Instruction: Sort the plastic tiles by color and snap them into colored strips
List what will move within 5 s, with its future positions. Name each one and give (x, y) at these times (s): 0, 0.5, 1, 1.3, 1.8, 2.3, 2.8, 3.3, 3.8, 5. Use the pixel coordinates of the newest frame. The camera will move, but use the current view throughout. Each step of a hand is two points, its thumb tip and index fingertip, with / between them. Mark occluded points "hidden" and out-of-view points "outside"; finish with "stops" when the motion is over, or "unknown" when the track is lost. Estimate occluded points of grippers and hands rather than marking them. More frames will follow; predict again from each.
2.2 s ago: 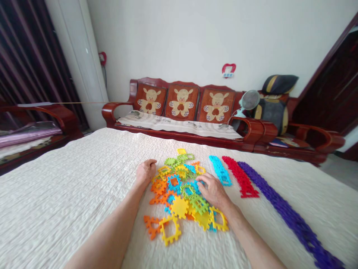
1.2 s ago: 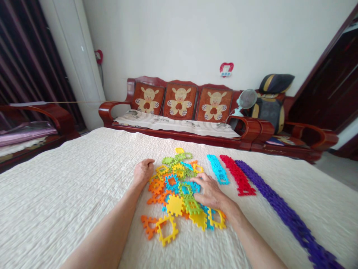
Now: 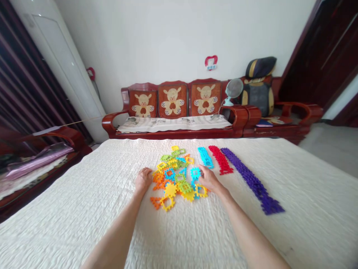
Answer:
blue square tile with cutouts: (195, 173) (195, 171) (194, 172) (195, 171) (197, 170) (196, 169) (207, 164) stops
blue square frame tile: (169, 173) (169, 173) (169, 173) (169, 173) (169, 173) (169, 173) (169, 173) (169, 173) (169, 173) (181, 166)
left hand: (148, 175)/(153, 172) (148, 174)/(152, 171) (147, 173)/(150, 168) (151, 166)/(153, 164) stops
right hand: (202, 177)/(197, 166) (195, 172)/(198, 166) (192, 175)/(198, 169) (193, 175)/(198, 169) (199, 174)/(198, 167) (192, 170)/(200, 164) (205, 166)/(210, 158) (208, 169)/(212, 162) (208, 168)/(210, 159) (180, 170)/(181, 159)

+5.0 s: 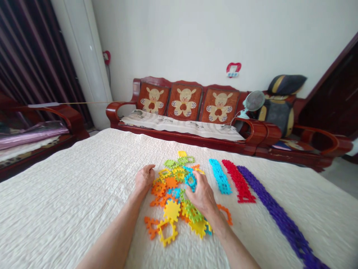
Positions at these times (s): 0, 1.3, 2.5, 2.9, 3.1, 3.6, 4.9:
blue square frame tile: (191, 180) (203, 188) (206, 189) (204, 185) (203, 185) (202, 193) (225, 191)
right hand: (189, 186)/(192, 171) (210, 186)/(205, 181) (207, 188)/(208, 177) (210, 191)/(201, 179) (209, 190)/(199, 178) (203, 194)/(201, 178) (223, 193)/(229, 184)

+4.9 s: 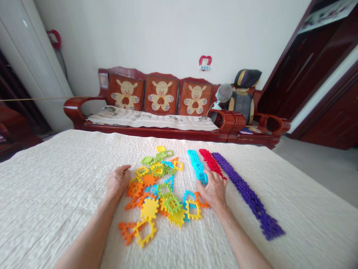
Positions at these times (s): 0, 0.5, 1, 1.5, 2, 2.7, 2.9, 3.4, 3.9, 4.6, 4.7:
solid blue square tile: hidden hidden hidden (179, 213) (179, 213) (179, 213) (179, 213) (179, 213) (178, 211) (193, 195) (193, 196)
yellow square frame tile: (194, 209) (192, 207) (183, 204) (176, 201) (174, 193) (176, 182) (178, 180) (177, 185) stops
orange square frame tile: (201, 200) (199, 200) (179, 192) (175, 188) (175, 182) (178, 178) stops
green lattice square tile: (172, 204) (172, 204) (165, 203) (155, 208) stops
solid yellow square tile: (177, 217) (177, 217) (168, 215) (161, 218) stops
left hand: (127, 170)/(130, 167) (126, 171)/(130, 167) (126, 186)/(134, 180) (124, 183)/(132, 177) (125, 181)/(132, 176) stops
right hand: (200, 180)/(205, 171) (196, 207)/(195, 193) (179, 199)/(175, 189) (184, 191)/(180, 186) (180, 187)/(179, 183) (180, 189)/(179, 187) (181, 186)/(180, 183) (183, 189)/(180, 186) (183, 224)/(175, 214) (189, 198)/(196, 190) (189, 198)/(195, 190)

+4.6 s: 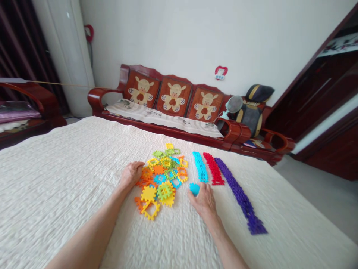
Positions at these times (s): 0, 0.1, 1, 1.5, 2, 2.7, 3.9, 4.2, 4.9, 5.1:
solid blue square tile: (194, 189) (194, 189) (205, 181) (205, 180) (205, 180) (205, 180) hidden hidden hidden hidden
blue square frame tile: (176, 182) (176, 182) (176, 182) (176, 182) (179, 185) (181, 190) (208, 186) stops
right hand: (191, 190)/(197, 185) (191, 190)/(196, 185) (202, 182)/(207, 178) (186, 188)/(180, 182) (182, 192)/(179, 188) (186, 198)/(183, 194) (204, 186)/(208, 183) (192, 187)/(190, 188) (177, 180)/(172, 176) (182, 186)/(176, 183)

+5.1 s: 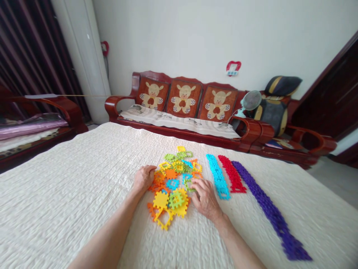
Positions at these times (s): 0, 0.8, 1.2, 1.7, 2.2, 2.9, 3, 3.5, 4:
blue tile with round hole: (173, 184) (173, 184) (172, 183) (176, 178) (230, 204) (231, 202) (229, 202) (228, 203) (228, 205)
green square frame tile: (189, 185) (193, 192) stops
left hand: (152, 170)/(156, 169) (152, 171)/(156, 168) (152, 170)/(156, 168) (151, 170)/(155, 167) (140, 184)/(145, 178) (140, 183)/(144, 178) (139, 183)/(144, 179) (141, 183)/(146, 179) (153, 191)/(159, 183)
right hand: (196, 193)/(190, 189) (184, 175)/(181, 175) (174, 186)/(176, 180) (180, 179)/(179, 177) (232, 207)/(234, 199) (224, 201)/(234, 194) (223, 199)/(233, 192) stops

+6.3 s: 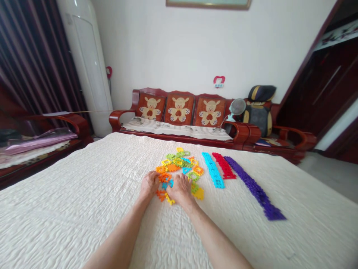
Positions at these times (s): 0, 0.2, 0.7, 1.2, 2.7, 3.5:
blue square tile with small opening: (168, 185) (168, 185) (171, 179) (210, 197) (223, 190) (223, 189)
right hand: (171, 186)/(174, 181) (173, 185)/(173, 180) (176, 178)/(174, 175) (219, 193)/(215, 188) (220, 189)/(224, 186) (220, 190)/(224, 186)

